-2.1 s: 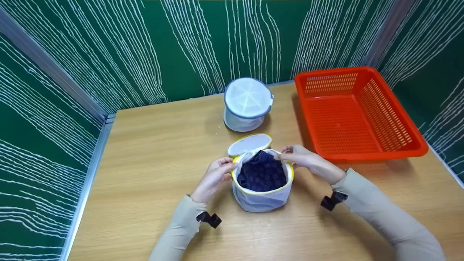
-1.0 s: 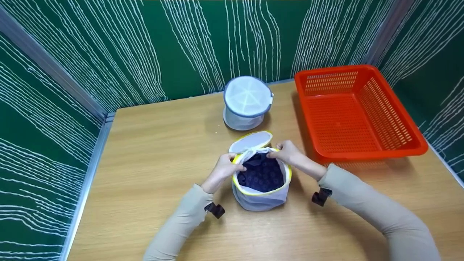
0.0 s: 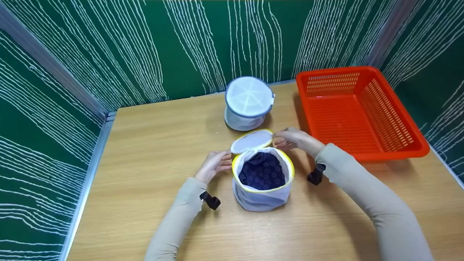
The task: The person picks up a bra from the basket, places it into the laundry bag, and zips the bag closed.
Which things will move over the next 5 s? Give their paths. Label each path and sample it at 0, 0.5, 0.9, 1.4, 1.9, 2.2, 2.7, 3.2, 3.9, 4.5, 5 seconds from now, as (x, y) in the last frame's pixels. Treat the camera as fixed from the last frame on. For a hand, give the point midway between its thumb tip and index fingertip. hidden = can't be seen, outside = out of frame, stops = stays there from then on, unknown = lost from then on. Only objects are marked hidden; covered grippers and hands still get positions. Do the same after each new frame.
left hand: (240, 152) (243, 152) (243, 151) (243, 146) (244, 144) (244, 144) (244, 149) (244, 156) (242, 158) (250, 162) (252, 163)
right hand: (283, 135) (283, 139) (285, 141) (287, 137) (290, 132) (291, 132) (294, 140) (295, 152) (294, 150) (282, 144) (278, 150)

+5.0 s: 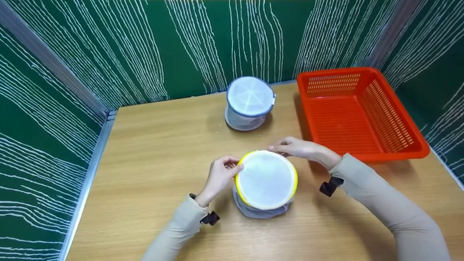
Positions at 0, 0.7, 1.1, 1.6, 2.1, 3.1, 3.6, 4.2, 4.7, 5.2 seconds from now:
white mesh laundry bag with yellow zipper rim: (265, 184) (266, 190) (272, 195) (273, 198) (273, 200) (274, 198) (275, 193) stops
left hand: (252, 162) (256, 170) (259, 175) (267, 161) (269, 168) (264, 169) (254, 169) (251, 175) (253, 173) (255, 170)
right hand: (277, 150) (278, 163) (277, 165) (277, 170) (276, 172) (278, 169) (284, 161) (286, 159) (276, 160) (269, 166)

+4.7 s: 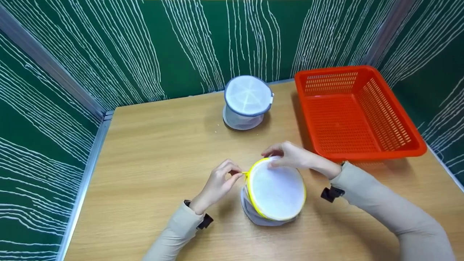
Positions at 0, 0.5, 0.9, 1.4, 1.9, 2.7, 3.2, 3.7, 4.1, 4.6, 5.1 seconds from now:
white mesh laundry bag with yellow zipper rim: (273, 191) (273, 191) (273, 192) (274, 181) (274, 177) (271, 176) (263, 174) (257, 168) (257, 167) (259, 174) (261, 171)
left hand: (252, 172) (253, 170) (255, 175) (250, 185) (254, 193) (254, 194) (240, 181) (231, 165) (232, 158) (235, 160) (236, 165)
right hand: (274, 159) (267, 165) (270, 167) (277, 152) (280, 145) (283, 145) (271, 144) (252, 144) (245, 147) (253, 150) (260, 144)

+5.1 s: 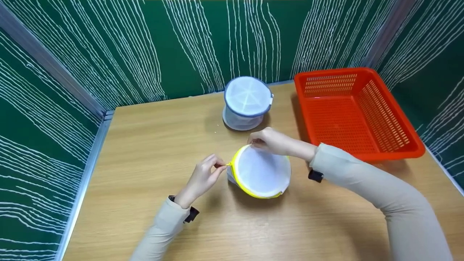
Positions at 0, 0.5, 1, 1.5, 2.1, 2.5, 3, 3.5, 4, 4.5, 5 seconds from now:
white mesh laundry bag with yellow zipper rim: (260, 171) (262, 169) (264, 171) (264, 168) (263, 167) (262, 166) (261, 166) (261, 165) (257, 160) (252, 143) (251, 137)
left hand: (235, 165) (240, 173) (243, 179) (252, 188) (262, 193) (266, 194) (265, 193) (251, 177) (241, 160) (237, 140) (238, 129)
right hand: (259, 144) (268, 141) (272, 142) (277, 140) (278, 139) (280, 139) (282, 140) (285, 140) (286, 134) (286, 125) (286, 122)

